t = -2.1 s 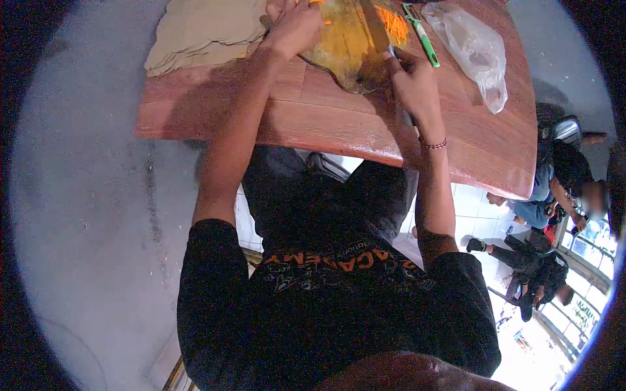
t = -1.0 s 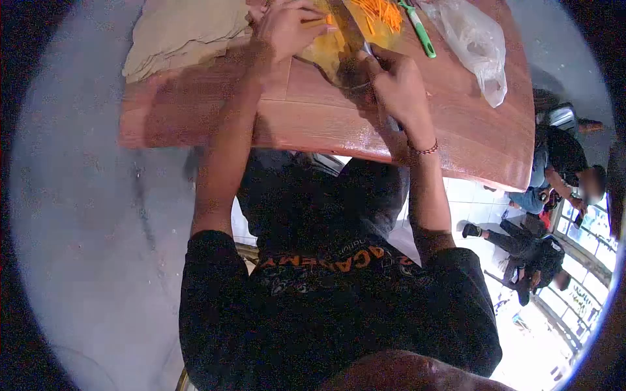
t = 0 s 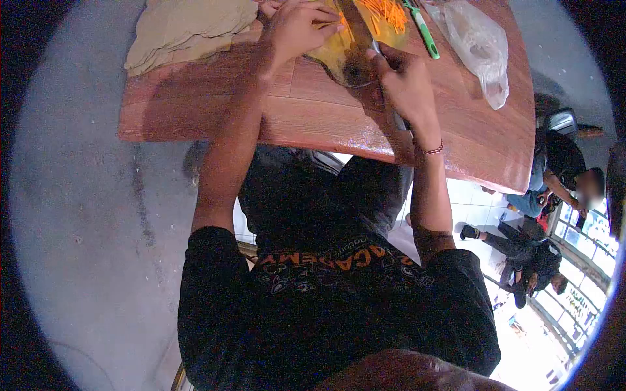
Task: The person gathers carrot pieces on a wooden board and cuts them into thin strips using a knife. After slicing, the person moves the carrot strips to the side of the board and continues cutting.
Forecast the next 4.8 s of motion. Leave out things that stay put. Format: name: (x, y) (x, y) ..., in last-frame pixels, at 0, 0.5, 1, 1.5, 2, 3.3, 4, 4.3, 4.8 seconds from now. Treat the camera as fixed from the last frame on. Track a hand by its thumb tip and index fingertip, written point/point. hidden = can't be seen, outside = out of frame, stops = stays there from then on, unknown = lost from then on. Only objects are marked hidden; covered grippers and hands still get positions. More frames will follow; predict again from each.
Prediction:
kitchen knife: (370, 41) (359, 41) (359, 19) (355, 31) (362, 14) (365, 39) (359, 39) (357, 41) (355, 21)
carrot slices: (342, 23) (340, 26) (340, 24) (339, 24) (331, 30) (342, 31) stops
left hand: (334, 29)/(330, 21) (337, 31)/(331, 24) (338, 29)/(331, 19) (337, 30)/(330, 22) (330, 23)/(329, 13) (332, 19)/(319, 14) (336, 34)/(330, 26) stops
right hand: (370, 52)/(375, 53) (357, 59)/(365, 60) (361, 27)/(365, 34) (356, 43)/(363, 46) (362, 20)/(370, 32) (367, 49)/(370, 54) (362, 50)/(367, 52) (360, 56)/(365, 56) (354, 31)/(363, 36)

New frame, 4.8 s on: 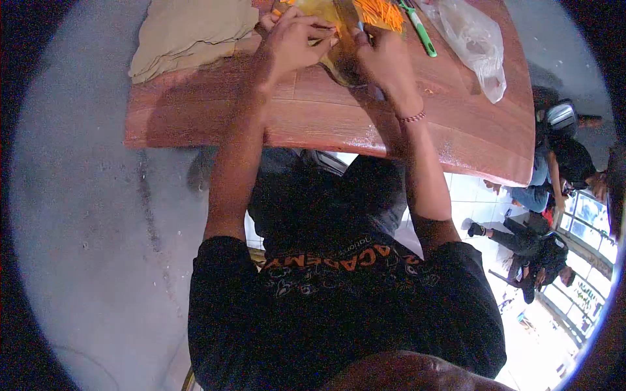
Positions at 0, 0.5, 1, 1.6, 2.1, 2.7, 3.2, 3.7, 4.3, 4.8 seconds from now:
kitchen knife: (353, 23) (349, 38) (371, 24) (381, 30) (380, 39) (371, 42) (369, 51) (361, 38) (351, 31) (352, 43)
carrot slices: hidden hidden hidden (287, 30) (284, 28) (305, 32) (335, 36) stops
left hand: (329, 41)/(326, 32) (333, 43)/(330, 34) (319, 24)/(319, 16) (288, 31)/(282, 22) (271, 21)/(267, 13) (295, 32)/(289, 27) (324, 39)/(321, 30) (326, 41)/(324, 31) stops
right hand: (353, 33)/(361, 37) (347, 48)/(358, 55) (370, 35)/(378, 45) (385, 42)/(389, 47) (382, 49)/(387, 52) (376, 53)/(377, 57) (376, 62)/(373, 67) (366, 49)/(364, 55) (351, 40)/(350, 50) (356, 51)/(354, 62)

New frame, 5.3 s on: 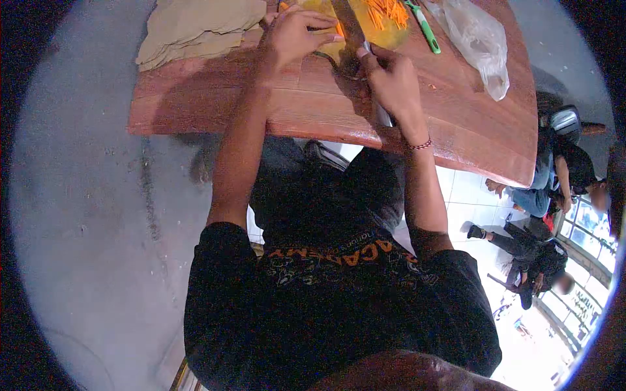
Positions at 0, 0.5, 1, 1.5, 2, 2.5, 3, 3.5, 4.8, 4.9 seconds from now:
right hand: (362, 49)/(364, 56) (359, 53)/(361, 54) (351, 52)/(359, 58) (351, 56)/(360, 65) (357, 52)/(364, 57) (360, 52)/(366, 58) (356, 56)/(364, 66) (354, 56)/(362, 66) (351, 56)/(360, 61) (347, 57)/(357, 61)

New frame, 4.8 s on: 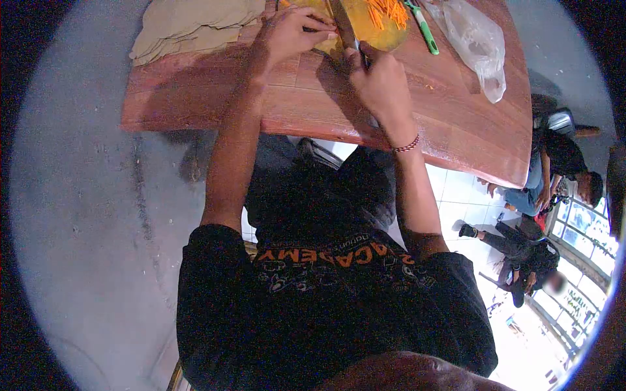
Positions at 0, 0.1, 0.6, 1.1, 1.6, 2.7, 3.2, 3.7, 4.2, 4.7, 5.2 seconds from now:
kitchen knife: (351, 42) (350, 42) (363, 26) (395, 27) (378, 49) (357, 35) (357, 41) (354, 32) (353, 39) (381, 18) (379, 23)
carrot slices: hidden hidden hidden (288, 6) (341, 30) (343, 32) (342, 33) (342, 35) hidden hidden hidden
left hand: (323, 37)/(326, 31) (326, 37)/(329, 31) (317, 25)/(320, 8) (290, 9)/(276, 1) (344, 34)/(338, 22) (344, 39)/(339, 33) (337, 38)/(329, 34) (339, 38)/(332, 35) (304, 2)/outside outside outside
right hand: (350, 55)/(359, 60) (347, 55)/(357, 59) (366, 35)/(367, 40) (396, 38)/(397, 43) (382, 58)/(382, 62) (356, 48)/(365, 53) (358, 54)/(366, 60) (349, 44)/(364, 51) (361, 46)/(364, 54) (384, 28)/(384, 33) (382, 31)/(380, 33)

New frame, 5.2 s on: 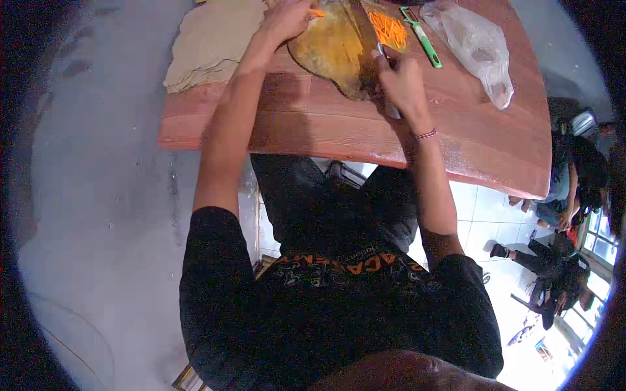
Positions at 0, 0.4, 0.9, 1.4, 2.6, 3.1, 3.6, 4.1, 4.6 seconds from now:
kitchen knife: (374, 45) (375, 45) (370, 54) (371, 66) (375, 75) (359, 67) (360, 72) (351, 70) (350, 67)
carrot slices: (317, 13) (315, 13) (338, 48) (338, 54) (342, 60) stops
left hand: (312, 10)/(311, 1) (313, 15)/(311, 7) (340, 54)/(325, 39) (337, 63)/(328, 55) (334, 72)/(328, 62) (340, 70)/(336, 62) (336, 72)/(338, 62) (342, 74)/(339, 65) (342, 74)/(340, 68)
right hand: (375, 52)/(377, 55) (376, 54)/(378, 58) (373, 62)/(375, 66) (374, 72)/(376, 77) (378, 78)/(377, 92) (364, 72)/(363, 90) (365, 77)/(368, 84) (356, 85)/(364, 85) (352, 77)/(361, 83)

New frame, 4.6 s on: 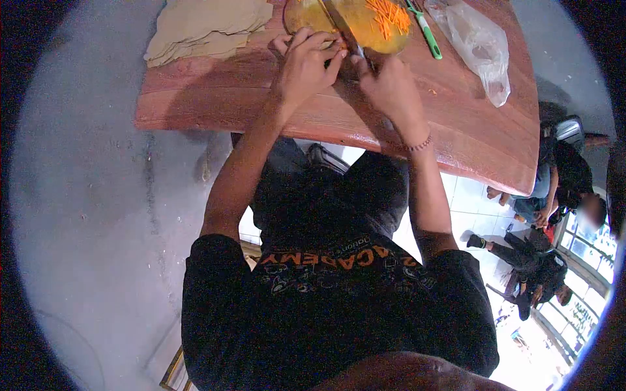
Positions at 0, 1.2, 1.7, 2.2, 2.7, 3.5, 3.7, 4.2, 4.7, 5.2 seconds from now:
kitchen knife: (354, 47) (352, 52) (347, 50) (364, 35) (355, 55) (344, 37) (350, 41) (349, 47) (363, 30) (358, 38)
right hand: (356, 58)/(363, 65) (354, 66)/(361, 69) (347, 67)/(357, 72) (367, 44)/(374, 47) (359, 65)/(363, 67) (346, 47)/(357, 52) (354, 48)/(360, 52) (353, 58)/(358, 60) (363, 39)/(373, 46) (363, 46)/(364, 50)

